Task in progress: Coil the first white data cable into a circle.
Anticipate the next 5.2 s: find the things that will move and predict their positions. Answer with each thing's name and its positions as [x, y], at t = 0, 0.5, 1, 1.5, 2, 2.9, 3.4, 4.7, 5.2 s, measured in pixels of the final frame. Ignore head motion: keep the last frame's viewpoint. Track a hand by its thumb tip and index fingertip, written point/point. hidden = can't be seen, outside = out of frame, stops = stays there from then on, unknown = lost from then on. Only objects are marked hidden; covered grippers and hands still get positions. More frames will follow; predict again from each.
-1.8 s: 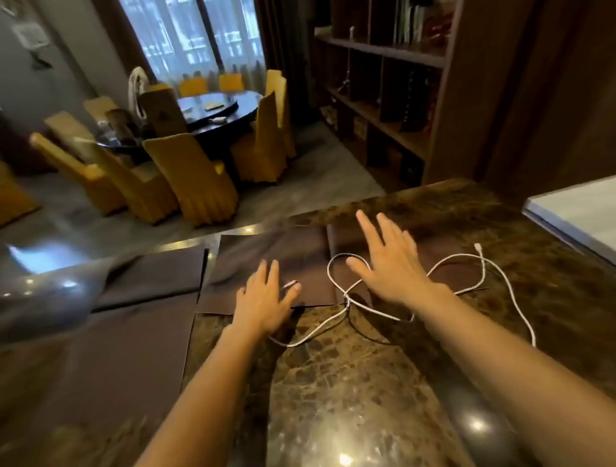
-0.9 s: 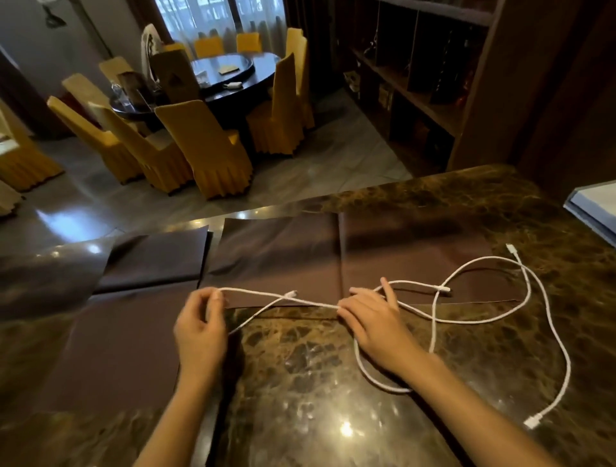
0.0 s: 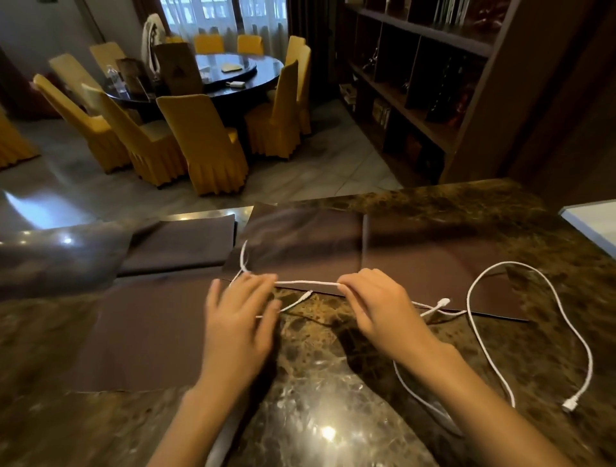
white data cable: [303, 283] [309, 287] [306, 284] [320, 293] [315, 283] [305, 265] [306, 270] [295, 334] [314, 312]
left hand: [273, 303]/[273, 281] [275, 292]/[275, 285] [267, 292]/[268, 283] [301, 295]/[301, 299] unknown
right hand: [343, 288]/[338, 286] [355, 295]/[349, 295] [362, 291]/[357, 293] [363, 295]/[361, 298] unknown

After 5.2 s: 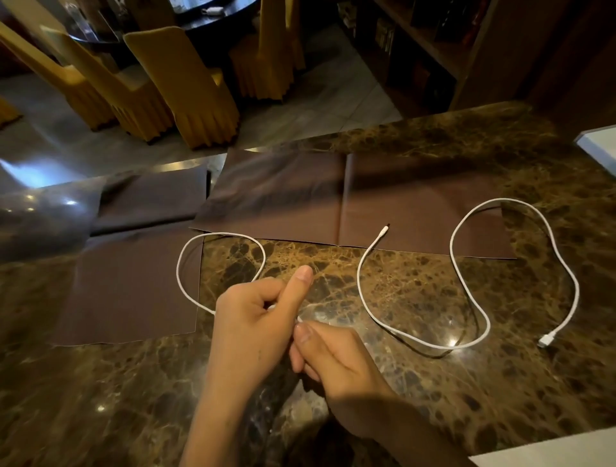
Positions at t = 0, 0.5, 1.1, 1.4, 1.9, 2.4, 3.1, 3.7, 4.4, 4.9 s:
white data cable: [262, 262] [266, 275] [288, 302] [290, 286] [304, 285] [301, 305] [265, 292] [295, 301] [316, 289] [317, 282]
left hand: [308, 270]/[280, 328] [297, 281]/[310, 340] [292, 262]/[275, 323] [313, 280]/[299, 339] [328, 295]/[348, 331] [347, 311]/[348, 357] [325, 288]/[317, 344] [312, 262]/[317, 328] [319, 292]/[335, 325] [323, 302]/[334, 340]
right hand: [301, 321]/[297, 368] [316, 301]/[301, 347] [285, 343]/[266, 398] [299, 341]/[290, 393] [358, 222]/[353, 257] [349, 234]/[336, 262] [322, 273]/[305, 311] [296, 285]/[309, 340] [337, 210]/[326, 241] [317, 240]/[306, 274]

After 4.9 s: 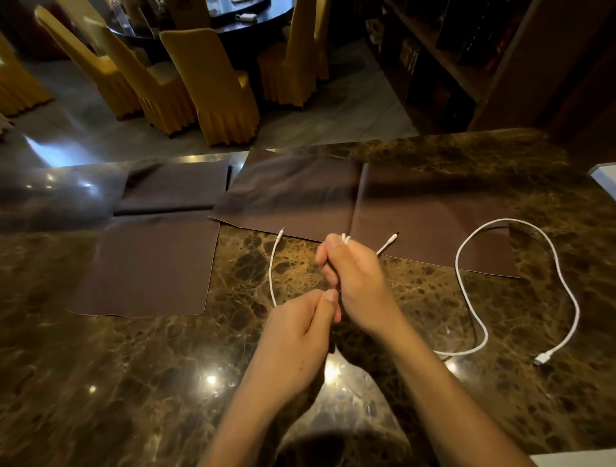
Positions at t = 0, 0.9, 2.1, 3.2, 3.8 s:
white data cable: [327, 274] [291, 292] [345, 240] [297, 330] [342, 286]
left hand: [332, 293]/[339, 329] [299, 241]/[271, 293] [338, 291]/[343, 338] [313, 245]/[280, 299] [315, 265]/[342, 289]
right hand: [331, 236]/[318, 267] [287, 294]/[272, 345] [346, 197]/[330, 246] [295, 296]/[285, 358] [342, 260]/[353, 311]

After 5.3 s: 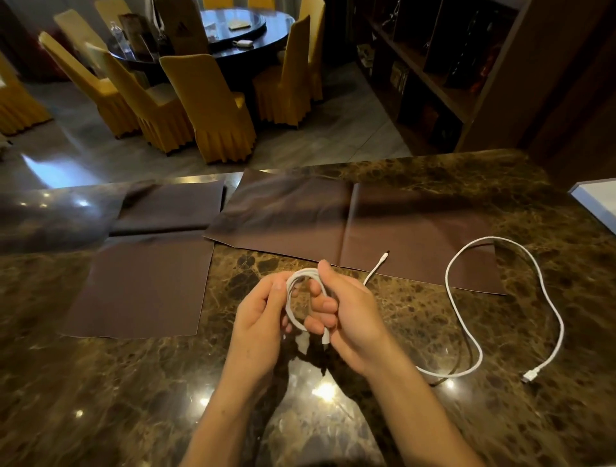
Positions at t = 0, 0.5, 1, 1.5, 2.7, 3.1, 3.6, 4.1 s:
white data cable: [306, 300] [308, 301] [310, 307] [321, 306] [319, 316] [304, 315] [315, 317] [334, 323]
left hand: [281, 281]/[306, 278] [294, 300]/[300, 286] [298, 302]/[310, 286] [309, 330]/[310, 299] [298, 292]/[321, 317] [280, 294]/[297, 324] [297, 300]/[316, 328] [317, 309]/[338, 332]
right hand: [319, 260]/[312, 292] [324, 265]/[319, 297] [324, 271]/[317, 305] [338, 269]/[328, 299] [327, 284]/[311, 310] [326, 323]/[316, 324] [308, 319]/[316, 305] [328, 317]/[309, 304]

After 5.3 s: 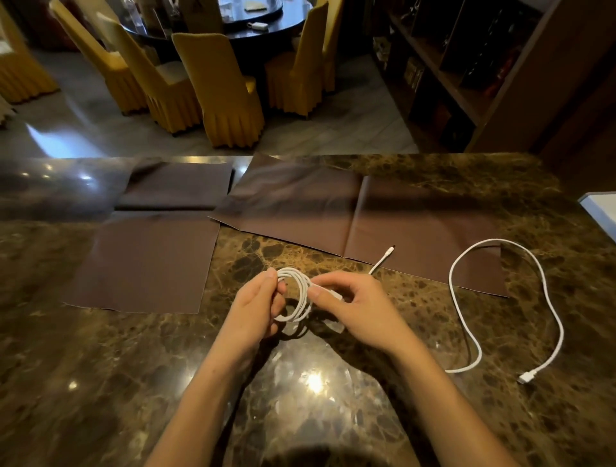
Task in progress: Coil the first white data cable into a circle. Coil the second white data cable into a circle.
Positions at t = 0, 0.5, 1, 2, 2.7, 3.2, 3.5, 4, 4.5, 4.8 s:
white data cable: [294, 294] [280, 279] [276, 278] [285, 280] stops
white data cable: [462, 310] [462, 310] [462, 310] [462, 310] [462, 320] [488, 334] [437, 298] [328, 228] [302, 195] [283, 200]
left hand: [273, 268]/[287, 296] [268, 277]/[261, 259] [308, 286]/[298, 260] [354, 332]/[367, 306] [364, 285]/[379, 267] [405, 304]/[414, 285] [373, 271]/[377, 259] [371, 256]/[374, 247] [344, 245]/[352, 233] [275, 202]/[278, 195]
right hand: [313, 287]/[304, 282] [299, 264]/[297, 263] [315, 279]/[308, 258] [375, 321]/[373, 300] [434, 324]/[424, 329] [445, 314]/[434, 321] [455, 310]/[443, 315] [413, 267]/[406, 273] [364, 240]/[356, 246] [383, 250]/[373, 258]

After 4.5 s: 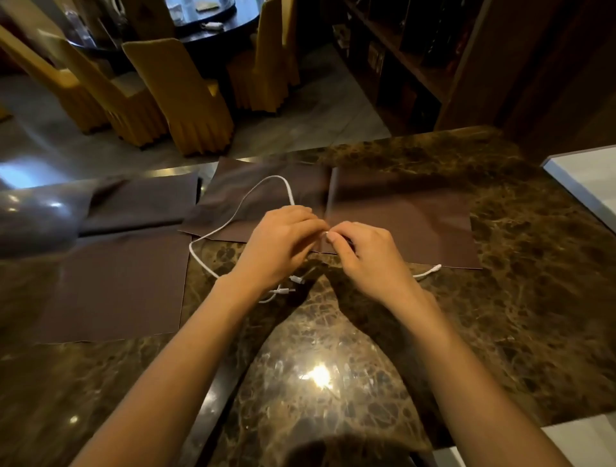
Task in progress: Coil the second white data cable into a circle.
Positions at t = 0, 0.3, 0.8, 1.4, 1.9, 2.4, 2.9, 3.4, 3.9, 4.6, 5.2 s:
white data cable: [265, 197] [245, 205] [245, 205] [255, 238] [266, 243] [256, 239] [247, 239] [292, 224] [312, 248] [331, 275] [306, 348]
left hand: [313, 242]/[321, 228] [239, 207]/[241, 199] [295, 231]/[299, 226] [319, 283]/[325, 301] [327, 296]/[325, 327] [317, 290]/[302, 325] [303, 248]/[296, 299] [298, 240]/[293, 292] [333, 281]/[350, 287] [351, 286]/[361, 321] [334, 258]/[325, 313]
right hand: [332, 234]/[326, 240] [353, 241]/[344, 250] [310, 261]/[297, 283] [321, 199]/[302, 222] [346, 219]/[327, 232] [313, 261]/[297, 290] [301, 266]/[295, 315] [297, 270]/[296, 307] [342, 214]/[336, 237] [365, 208]/[355, 233] [326, 244]/[318, 283]

